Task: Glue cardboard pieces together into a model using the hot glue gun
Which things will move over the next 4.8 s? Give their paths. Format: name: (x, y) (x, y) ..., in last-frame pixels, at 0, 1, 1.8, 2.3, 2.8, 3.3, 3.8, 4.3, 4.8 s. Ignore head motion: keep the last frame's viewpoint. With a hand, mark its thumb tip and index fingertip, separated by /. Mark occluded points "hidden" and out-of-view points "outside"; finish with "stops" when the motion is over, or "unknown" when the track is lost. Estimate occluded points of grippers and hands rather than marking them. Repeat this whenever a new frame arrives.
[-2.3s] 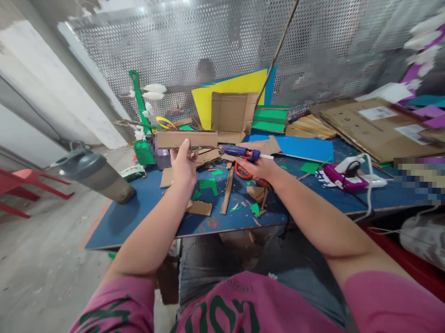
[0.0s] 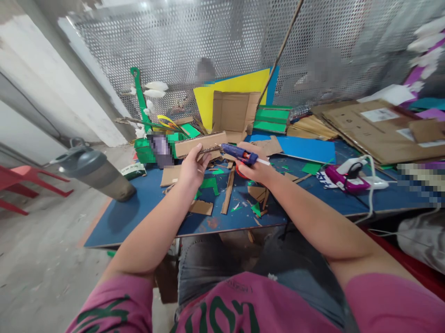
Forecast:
blue hot glue gun: (240, 154) (227, 161) (229, 158) (229, 159) (226, 161) (227, 161) (228, 159) (230, 154) (232, 152)
left hand: (201, 143)/(198, 147) (199, 142)/(199, 146) (198, 142)/(199, 145) (198, 142)/(199, 145) (199, 143)/(199, 145) (196, 142)/(198, 145) (195, 142)/(197, 144) stops
right hand: (234, 164)/(239, 162) (224, 169)/(226, 164) (225, 166)/(228, 162) (225, 166)/(228, 162) (222, 169)/(224, 163) (223, 168)/(224, 161) (224, 166)/(226, 161) (228, 163)/(228, 156) (230, 160)/(231, 157)

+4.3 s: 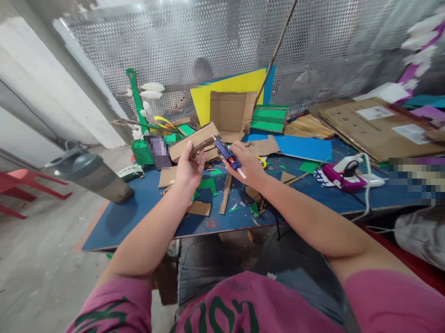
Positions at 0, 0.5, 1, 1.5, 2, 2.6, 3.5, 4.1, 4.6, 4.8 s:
narrow brown cardboard box piece: (194, 142) (192, 142) (191, 140) (194, 143) (208, 150) (215, 158) stops
blue hot glue gun: (227, 154) (229, 152) (237, 150) (236, 154) (252, 141) (253, 141) (248, 148) stops
left hand: (191, 143)/(192, 145) (189, 143)/(191, 145) (187, 141)/(190, 143) (196, 143)/(190, 145) (211, 149)/(209, 143) (217, 154)/(217, 147) (224, 161)/(220, 149) stops
right hand: (225, 164)/(225, 156) (227, 160)/(228, 157) (231, 155)/(234, 154) (229, 160)/(232, 160) (245, 145)/(238, 151) (248, 144)/(241, 150) (239, 154)/(235, 153) stops

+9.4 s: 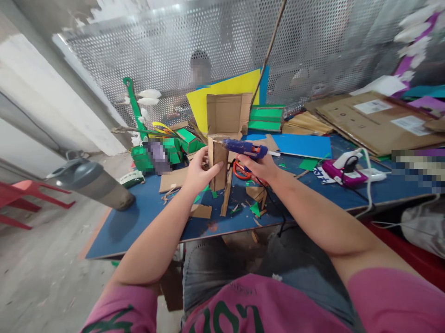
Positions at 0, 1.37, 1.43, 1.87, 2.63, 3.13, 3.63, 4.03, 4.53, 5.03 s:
narrow brown cardboard box piece: (218, 163) (218, 163) (218, 163) (208, 158) (213, 164) (215, 165) (215, 165) (216, 165) (215, 165) (208, 163)
blue hot glue gun: (246, 149) (245, 150) (245, 150) (255, 137) (251, 143) (245, 146) (244, 152) stops
left hand: (222, 164)/(216, 150) (222, 163)/(216, 150) (222, 163)/(216, 150) (209, 156)/(209, 147) (211, 155)/(215, 157) (214, 160)/(213, 156) (216, 161)/(213, 155) (219, 163)/(215, 155) (218, 165)/(214, 155) (210, 161)/(209, 152)
right hand: (237, 156)/(235, 157) (236, 157)/(237, 158) (236, 158)/(237, 158) (246, 142)/(242, 149) (245, 148)/(244, 153) (240, 149)/(236, 153) (239, 157)/(236, 163) (236, 163)/(234, 162) stops

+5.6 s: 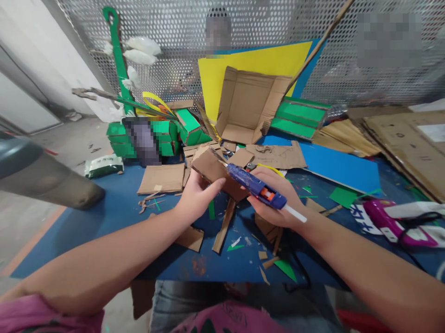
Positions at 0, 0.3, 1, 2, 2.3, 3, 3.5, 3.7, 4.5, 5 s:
right hand: (247, 197)/(246, 193) (247, 196)/(246, 192) (245, 195)/(251, 196) (246, 192)/(253, 194) (246, 192)/(256, 194) (246, 191)/(256, 194) (247, 192)/(250, 193) stops

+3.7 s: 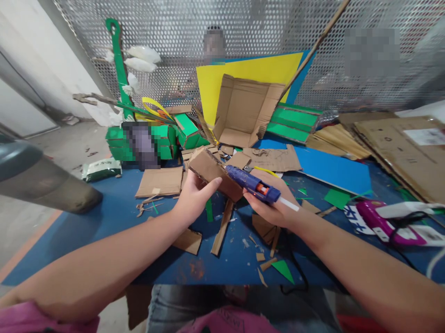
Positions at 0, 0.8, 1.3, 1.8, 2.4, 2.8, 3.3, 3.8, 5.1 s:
narrow brown cardboard box piece: (216, 174) (218, 175) (218, 174) (218, 174) (214, 172) (212, 171) (201, 171) (196, 168) (195, 166)
blue hot glue gun: (252, 185) (256, 187) (257, 185) (255, 184) (259, 174) (257, 175) (262, 171) (266, 179) (260, 180)
left hand: (223, 176)/(211, 160) (225, 181)/(215, 168) (225, 180)/(215, 164) (226, 177)/(214, 158) (217, 173)/(209, 160) (214, 172)/(208, 161) (194, 162)/(200, 157) (186, 161)/(196, 158) (186, 161)/(194, 157)
right hand: (244, 193)/(250, 195) (245, 194)/(246, 194) (246, 194)/(248, 193) (245, 193)/(250, 193) (248, 183)/(249, 184) (247, 185)/(244, 182) (253, 180)/(251, 184) (256, 193)/(263, 195) (253, 192)/(258, 192)

